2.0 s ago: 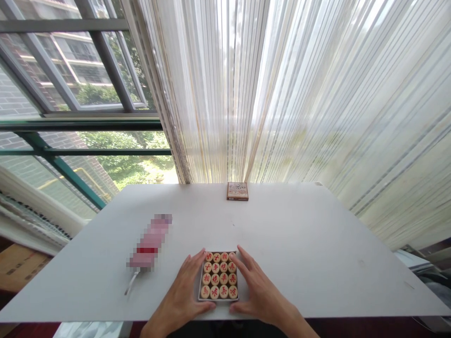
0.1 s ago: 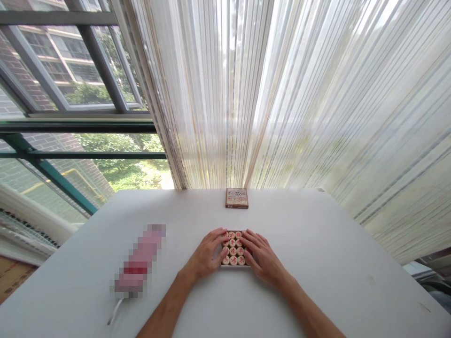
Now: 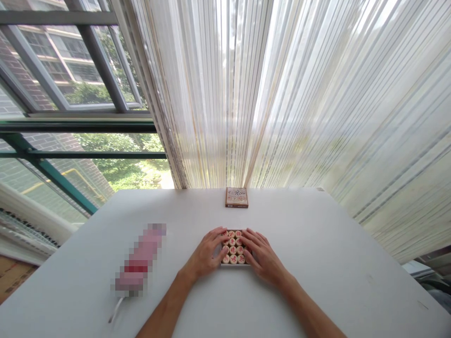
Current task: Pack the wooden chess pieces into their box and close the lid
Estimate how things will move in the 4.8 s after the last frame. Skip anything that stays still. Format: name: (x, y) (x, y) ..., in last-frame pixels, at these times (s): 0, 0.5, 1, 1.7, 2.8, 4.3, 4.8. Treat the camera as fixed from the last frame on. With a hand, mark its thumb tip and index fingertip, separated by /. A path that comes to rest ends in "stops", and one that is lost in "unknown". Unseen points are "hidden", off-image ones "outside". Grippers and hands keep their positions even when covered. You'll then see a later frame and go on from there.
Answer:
left hand: (226, 248)/(232, 239) (232, 257)/(238, 235) (233, 257)/(238, 234) (232, 256)/(237, 235) (225, 252)/(232, 251) (223, 248)/(227, 245) (219, 226)/(223, 221)
right hand: (246, 252)/(239, 237) (245, 255)/(235, 239) (245, 257)/(235, 241) (245, 256)/(239, 254) (247, 253)/(242, 253) (252, 247)/(247, 243) (252, 247)/(245, 241)

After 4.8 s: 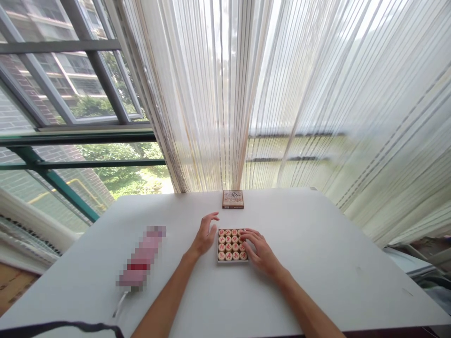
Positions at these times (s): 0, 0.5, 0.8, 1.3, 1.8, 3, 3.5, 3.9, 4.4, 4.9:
open box tray of round wooden chess pieces: (233, 246) (233, 246) (233, 246) (233, 246) (233, 246) (233, 246) (233, 246) (233, 246) (227, 254) (225, 252)
printed square chess box lid: (233, 199) (233, 199) (233, 199) (234, 197) (244, 207) (272, 225) (270, 230) (263, 242) (237, 234) (237, 239)
left hand: (215, 225)/(219, 221) (230, 211)/(229, 204) (229, 205)/(226, 199) (248, 202)/(234, 190) (251, 219)/(243, 200) (225, 269)/(224, 227) (225, 253)/(226, 231) (222, 243)/(221, 226) (224, 257)/(217, 220) (225, 258)/(220, 224)
right hand: (246, 243)/(240, 238) (242, 246)/(236, 233) (246, 242)/(239, 230) (271, 227)/(259, 224) (268, 223)/(262, 218) (275, 222)/(271, 221) (272, 222)/(266, 218) (264, 227)/(260, 223) (240, 219)/(241, 219) (247, 216)/(240, 220)

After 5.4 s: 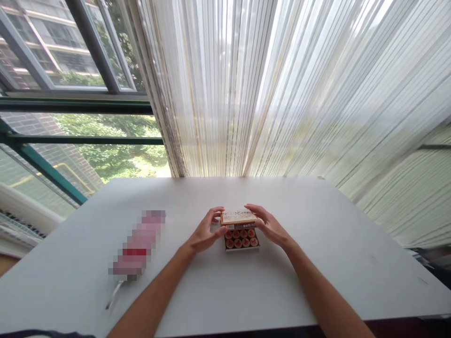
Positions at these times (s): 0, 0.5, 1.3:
left hand: (226, 227)/(225, 212) (232, 259)/(224, 207) (228, 250)/(229, 215)
right hand: (255, 221)/(245, 208) (258, 207)/(250, 205) (251, 222)/(244, 217)

